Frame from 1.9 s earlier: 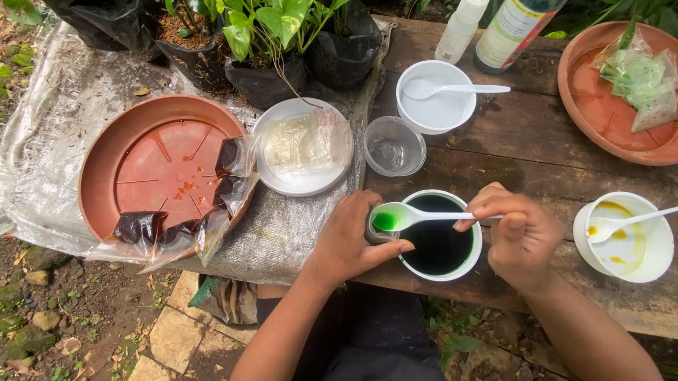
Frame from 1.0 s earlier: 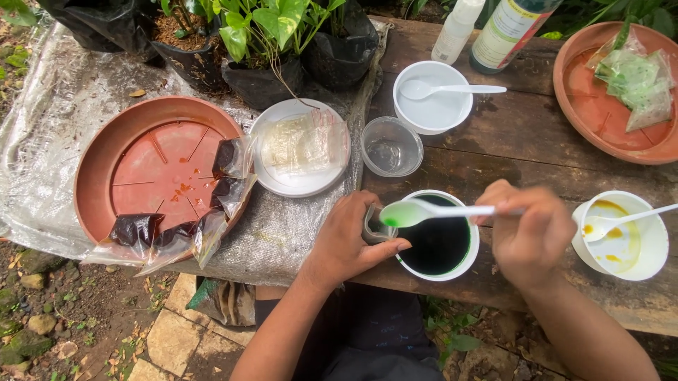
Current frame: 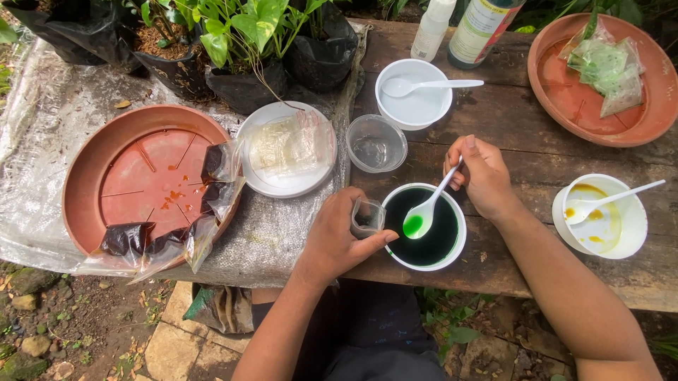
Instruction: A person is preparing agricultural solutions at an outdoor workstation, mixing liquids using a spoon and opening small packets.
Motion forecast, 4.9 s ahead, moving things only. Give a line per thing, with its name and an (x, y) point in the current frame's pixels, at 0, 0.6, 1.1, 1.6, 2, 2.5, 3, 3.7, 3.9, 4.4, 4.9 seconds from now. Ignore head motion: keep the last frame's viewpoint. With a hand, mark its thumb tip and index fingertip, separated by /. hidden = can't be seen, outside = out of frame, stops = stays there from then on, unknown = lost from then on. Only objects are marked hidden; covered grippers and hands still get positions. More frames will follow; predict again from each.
white plastic spoon: (433, 200) (432, 197) (437, 198) (428, 196) (409, 199) (410, 204) (410, 209) (412, 205) (414, 202) (448, 179) (434, 189)
right hand: (470, 133)/(451, 166) (471, 133)/(452, 163) (484, 129)/(464, 160) (500, 145)/(470, 168) (482, 166)/(451, 184) (457, 195)/(438, 190) (456, 204)/(437, 192) (449, 187)/(435, 186) (453, 184)/(438, 185) (503, 144)/(481, 158) (469, 148)/(449, 165)

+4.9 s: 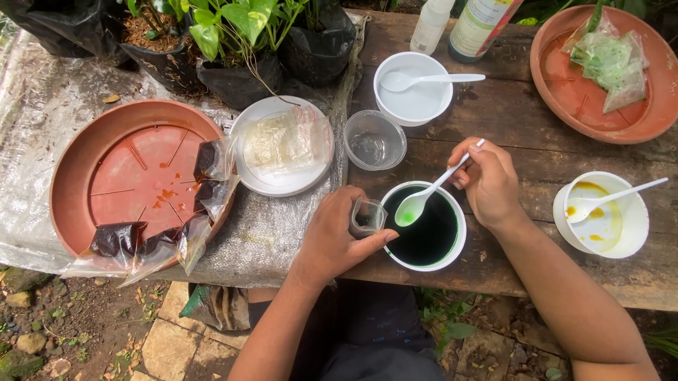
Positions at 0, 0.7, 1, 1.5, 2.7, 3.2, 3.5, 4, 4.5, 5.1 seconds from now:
white plastic spoon: (434, 187) (437, 197) (439, 210) (443, 213) (447, 212) (444, 192) (432, 186) (420, 188) (412, 201) (429, 185)
right hand: (470, 146)/(449, 163) (461, 151)/(445, 172) (453, 159)/(441, 181) (451, 162)/(441, 187) (459, 158)/(450, 183) (492, 149)/(467, 167) (488, 155)/(461, 166) (478, 164)/(449, 168) (477, 189)/(443, 191) (485, 155)/(455, 160)

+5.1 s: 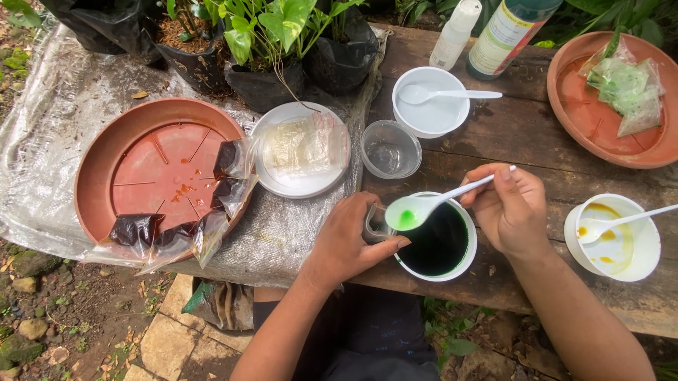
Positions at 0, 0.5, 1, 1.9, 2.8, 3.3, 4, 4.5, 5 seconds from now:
white plastic spoon: (443, 197) (459, 200) (451, 204) (444, 204) (452, 208) (454, 204) (429, 210) (450, 194) (456, 215)
right hand: (501, 170)/(471, 174) (503, 151)/(480, 174) (477, 152)/(460, 178) (475, 154)/(456, 180) (477, 155)/(459, 184) (498, 151)/(473, 177) (501, 197)/(456, 204) (516, 164)/(481, 177) (486, 151)/(462, 186)

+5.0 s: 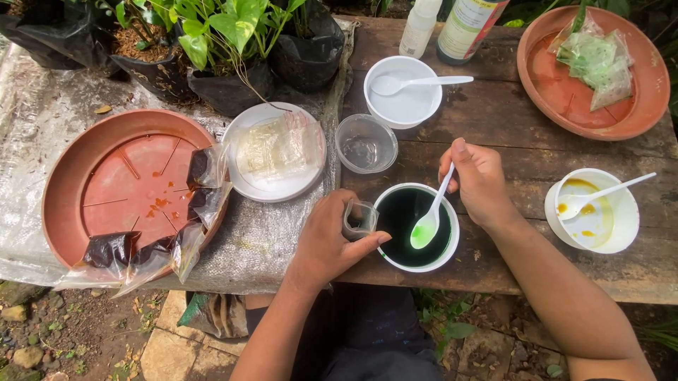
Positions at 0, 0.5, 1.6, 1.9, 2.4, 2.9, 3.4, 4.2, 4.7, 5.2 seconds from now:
white plastic spoon: (436, 203) (428, 205) (427, 203) (431, 199) (424, 190) (409, 195) (405, 210) (440, 197) (430, 198) (424, 198)
right hand: (459, 137)/(440, 174) (443, 146)/(429, 179) (448, 145)/(432, 178) (458, 137)/(439, 171) (483, 142)/(451, 166) (471, 172)/(435, 184) (473, 195)/(431, 208) (469, 132)/(453, 166) (450, 139)/(436, 169) (452, 138)/(434, 168)

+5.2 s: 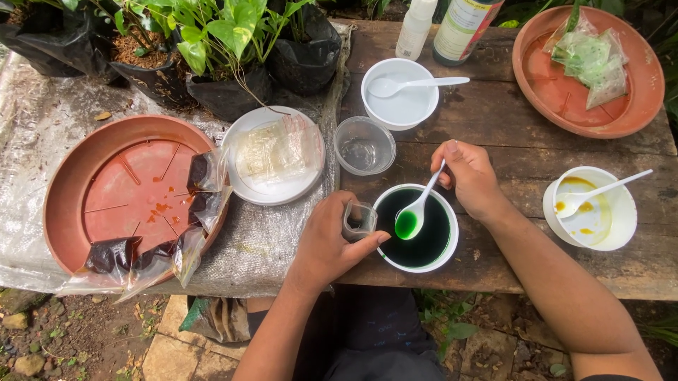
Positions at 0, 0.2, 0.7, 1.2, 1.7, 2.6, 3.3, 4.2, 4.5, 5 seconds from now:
right hand: (449, 138)/(432, 168) (450, 138)/(433, 168) (455, 136)/(438, 168) (476, 131)/(452, 163) (474, 159)/(443, 177) (482, 159)/(446, 174) (451, 137)/(432, 170) stops

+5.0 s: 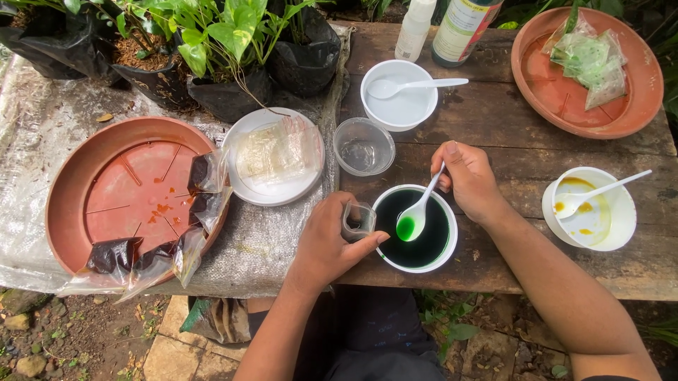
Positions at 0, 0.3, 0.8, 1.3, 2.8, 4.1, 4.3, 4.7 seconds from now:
right hand: (450, 140)/(431, 172) (451, 139)/(433, 173) (456, 138)/(438, 171) (480, 135)/(452, 166) (463, 129)/(444, 162) (461, 133)/(441, 169) (462, 134)/(442, 170) (472, 132)/(449, 166)

